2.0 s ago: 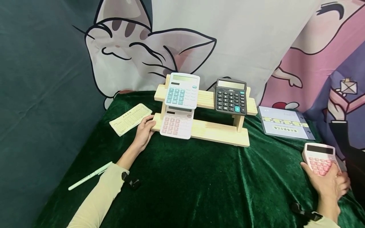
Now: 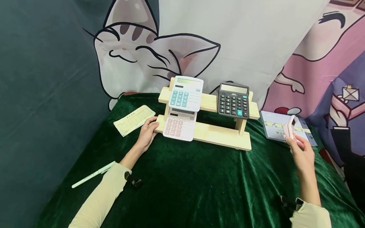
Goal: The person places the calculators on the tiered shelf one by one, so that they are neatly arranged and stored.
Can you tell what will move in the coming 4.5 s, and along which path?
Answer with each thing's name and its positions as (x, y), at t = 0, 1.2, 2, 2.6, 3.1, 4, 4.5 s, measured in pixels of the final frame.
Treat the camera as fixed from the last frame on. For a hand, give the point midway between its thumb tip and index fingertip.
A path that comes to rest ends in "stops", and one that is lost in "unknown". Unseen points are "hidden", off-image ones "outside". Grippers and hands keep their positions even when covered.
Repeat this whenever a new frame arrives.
pink calculator with bright pink keys: (293, 132) (259, 129) (232, 138) (228, 138) (227, 136) (226, 132) (226, 131)
right hand: (292, 137) (260, 133) (233, 145) (231, 148) (230, 146) (228, 146) (228, 149)

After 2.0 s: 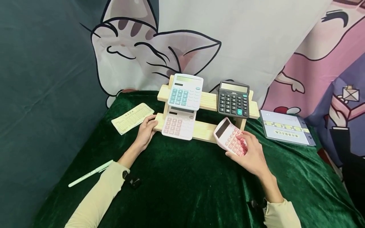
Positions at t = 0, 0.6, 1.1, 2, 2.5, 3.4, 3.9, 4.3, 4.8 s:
pink calculator with bright pink keys: (232, 137) (228, 137) (227, 135) (226, 131) stops
right hand: (233, 145) (230, 147) (229, 145) (227, 146) stops

